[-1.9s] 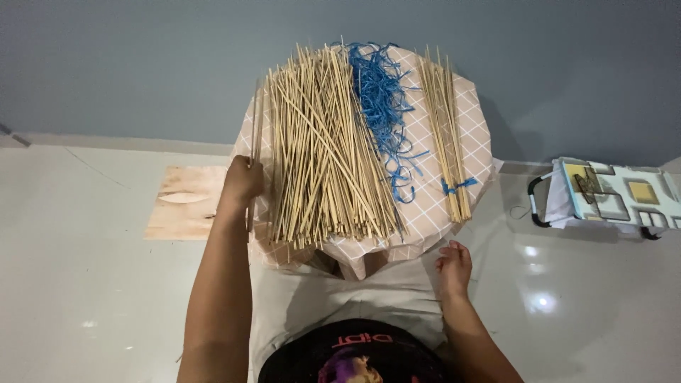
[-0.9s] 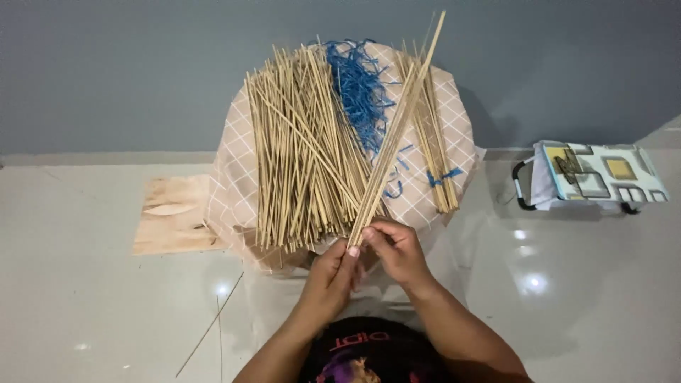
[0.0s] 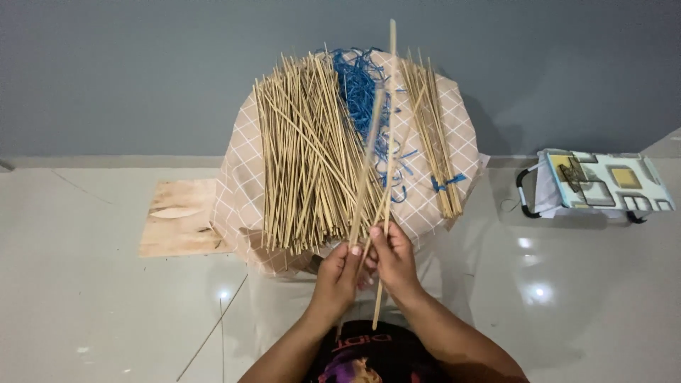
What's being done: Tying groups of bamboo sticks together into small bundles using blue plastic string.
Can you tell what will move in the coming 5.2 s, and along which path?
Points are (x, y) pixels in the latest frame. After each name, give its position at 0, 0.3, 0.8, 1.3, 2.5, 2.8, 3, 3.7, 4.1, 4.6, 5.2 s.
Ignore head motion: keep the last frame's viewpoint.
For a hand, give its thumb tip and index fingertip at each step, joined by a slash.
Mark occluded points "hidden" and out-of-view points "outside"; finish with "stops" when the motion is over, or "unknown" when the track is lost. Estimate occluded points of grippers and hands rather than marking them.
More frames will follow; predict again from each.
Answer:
bundle of bamboo sticks: (379, 179) (411, 188) (411, 180) (441, 171) (528, 95) (451, 84) (302, 116) (397, 107) (428, 132) (456, 129) (478, 85)
left hand: (360, 251)/(372, 255) (353, 249)/(367, 248) (363, 255)/(374, 263) (364, 261)/(367, 276) (352, 258)/(355, 242) (345, 222)/(346, 213) (339, 227)/(339, 220) (351, 232)/(351, 220) (371, 243)/(363, 217) (379, 259)/(376, 245) (261, 183)/(256, 184)
right hand: (374, 232)/(368, 235) (400, 220)/(388, 220) (381, 229)/(377, 229) (379, 231)/(379, 230) (445, 154)/(438, 177) (410, 163)/(412, 166) (358, 185)/(365, 183) (378, 202)/(378, 202) (373, 223)/(372, 226) (382, 219)/(383, 202) (424, 161)/(420, 174)

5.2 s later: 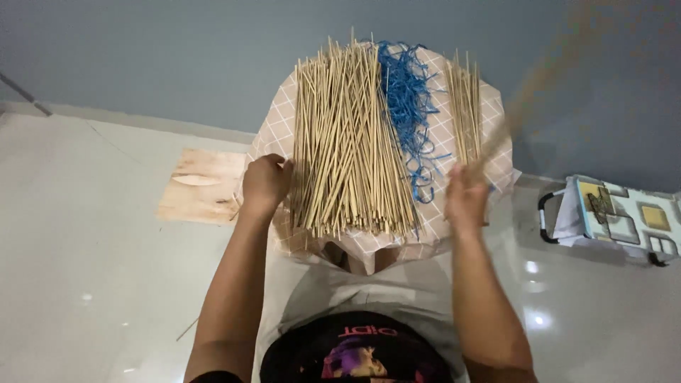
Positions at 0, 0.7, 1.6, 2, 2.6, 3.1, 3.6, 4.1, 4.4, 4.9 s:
bundle of bamboo sticks: (527, 96) (452, 93) (563, 137) (523, 139) (513, 88) (521, 98) (543, 117) (563, 147) (542, 135) (543, 147)
left hand: (289, 165)/(283, 165) (287, 164)/(283, 167) (375, 230)/(376, 229) (395, 253)/(391, 246) (293, 164)/(284, 167) (283, 160)/(282, 161) (325, 200)/(327, 201) (374, 222)/(375, 221) (383, 231)/(386, 225) (395, 255)/(396, 244)
right hand: (456, 166)/(450, 178) (432, 179)/(429, 192) (406, 221)/(393, 217) (402, 227)/(397, 225) (440, 166)/(439, 176) (446, 173)/(436, 177) (429, 193)/(421, 185) (428, 209)/(413, 210) (401, 214)/(395, 211) (423, 209)/(409, 227)

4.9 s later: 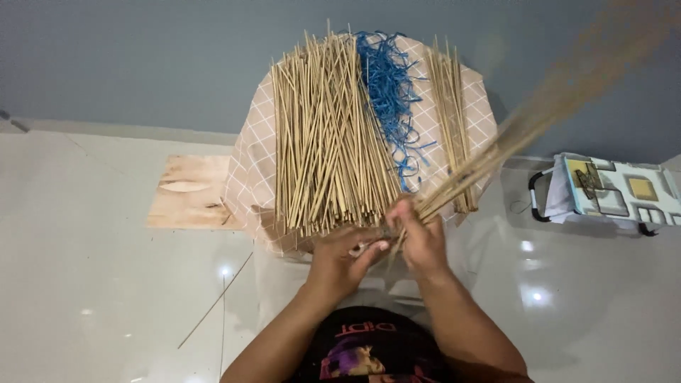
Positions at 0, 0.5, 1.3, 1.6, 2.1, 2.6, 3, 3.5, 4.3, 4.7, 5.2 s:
bundle of bamboo sticks: (521, 128) (520, 97) (240, 136) (195, 162) (199, 201) (185, 193) (184, 196) (326, 144) (277, 273) (280, 268) (316, 264)
piece of blue plastic string: hidden hidden hidden hidden hidden hidden hidden hidden (407, 86) (424, 55) (378, 224)
left hand: (381, 248)/(382, 238) (322, 226)/(322, 222) (359, 222)/(351, 181) (283, 189)/(300, 212) (296, 196)/(316, 229) (283, 209)/(303, 244) (333, 245)/(315, 267) (353, 267)/(349, 258) (335, 228)/(328, 245) (337, 228)/(330, 242) (376, 242)/(379, 192)
right hand: (407, 200)/(395, 219) (452, 134)/(447, 153) (340, 232)/(350, 213) (356, 247)/(357, 242) (361, 243)/(367, 247) (347, 255)/(348, 261) (353, 269)/(350, 285) (386, 229)/(385, 238) (402, 95)/(408, 90) (434, 64)/(431, 55) (393, 229)/(382, 218)

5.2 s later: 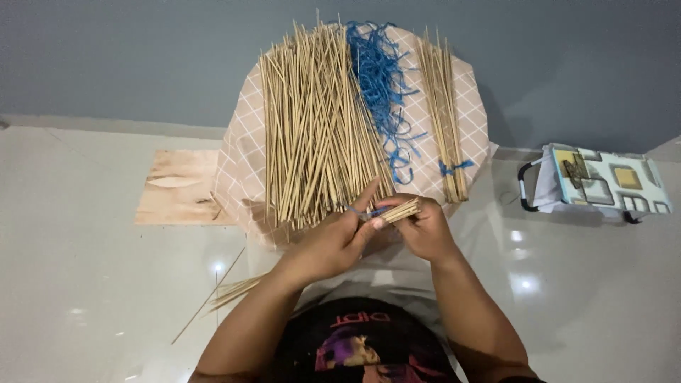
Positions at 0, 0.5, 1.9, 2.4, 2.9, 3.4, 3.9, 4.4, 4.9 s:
bundle of bamboo sticks: (314, 253) (300, 249) (255, 281) (293, 215) (343, 135) (349, 155) stops
piece of blue plastic string: (375, 213) (382, 237) (358, 233) (400, 277) (410, 237) (380, 210) (373, 209) (381, 218) (379, 227)
left hand: (373, 230)/(376, 180) (373, 213)/(383, 201) (343, 249)/(350, 230) (388, 279)/(400, 258) (403, 247)/(411, 225) (368, 219)/(368, 219) (367, 218)/(366, 216) (374, 225)/(372, 219) (374, 234)/(370, 226)
right hand: (389, 218)/(378, 207) (401, 261)/(385, 256) (360, 265)/(351, 254) (390, 285)/(391, 289) (408, 238)/(404, 240) (394, 236)/(371, 220) (376, 217)/(376, 208) (378, 223)/(375, 217) (385, 224)/(377, 220)

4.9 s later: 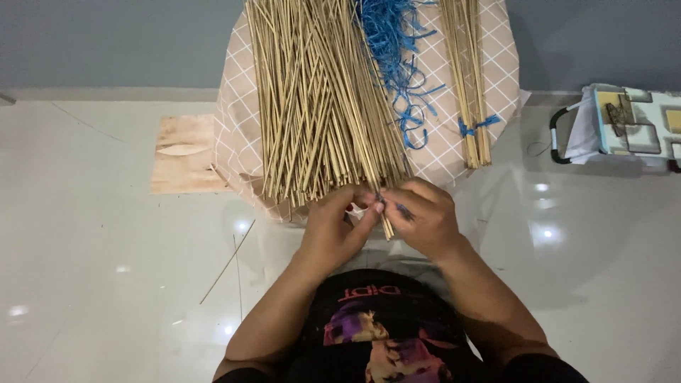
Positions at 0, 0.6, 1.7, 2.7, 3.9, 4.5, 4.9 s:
bundle of bamboo sticks: (351, 119) (355, 119) (431, 113) (540, 19) (482, 77) stops
piece of blue plastic string: (385, 200) (385, 197) (419, 226) (525, 120) (487, 136) stops
bundle of bamboo sticks: hidden hidden hidden hidden (276, 109) (237, 52) (350, 60)
left hand: (379, 209)/(375, 200) (364, 202)/(363, 201) (367, 192)/(371, 191) (269, 171)/(266, 167) (266, 141)/(267, 145) (243, 133)/(248, 137) (341, 178)/(344, 174)
right hand: (393, 196)/(384, 193) (419, 191)/(410, 191) (419, 234)/(417, 215) (511, 125)/(523, 104) (523, 175)/(521, 160) (514, 176)/(507, 172) (433, 194)/(424, 182)

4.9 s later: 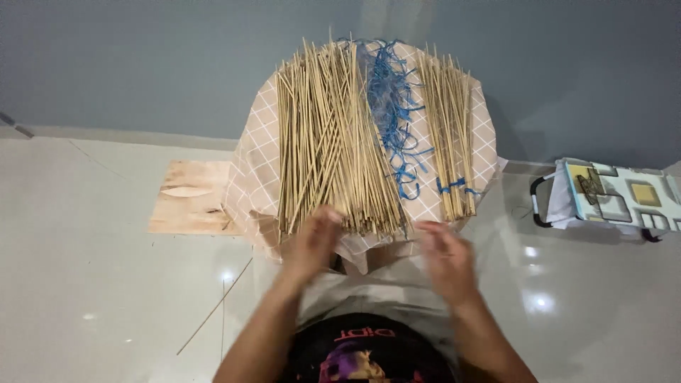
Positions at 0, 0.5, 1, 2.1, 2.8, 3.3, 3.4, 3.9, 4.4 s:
bundle of bamboo sticks: (356, 122) (356, 134) (400, 145) (430, 165) (466, 159) (461, 159) (461, 159) (467, 155) (549, 157)
left hand: (342, 221)/(345, 218) (356, 232)/(369, 248) (373, 241)/(375, 253) (368, 239)/(376, 258) (371, 245)/(380, 246) (371, 243)/(378, 253) (376, 246)/(382, 257) (370, 246)/(377, 254) (345, 243)/(343, 233)
right hand: (424, 240)/(416, 230) (383, 226)/(370, 233) (372, 231)/(369, 230) (410, 221)/(396, 216) (401, 218)/(397, 212) (409, 219)/(400, 215) (390, 225)/(387, 221) (408, 220)/(398, 221) (467, 185)/(456, 183)

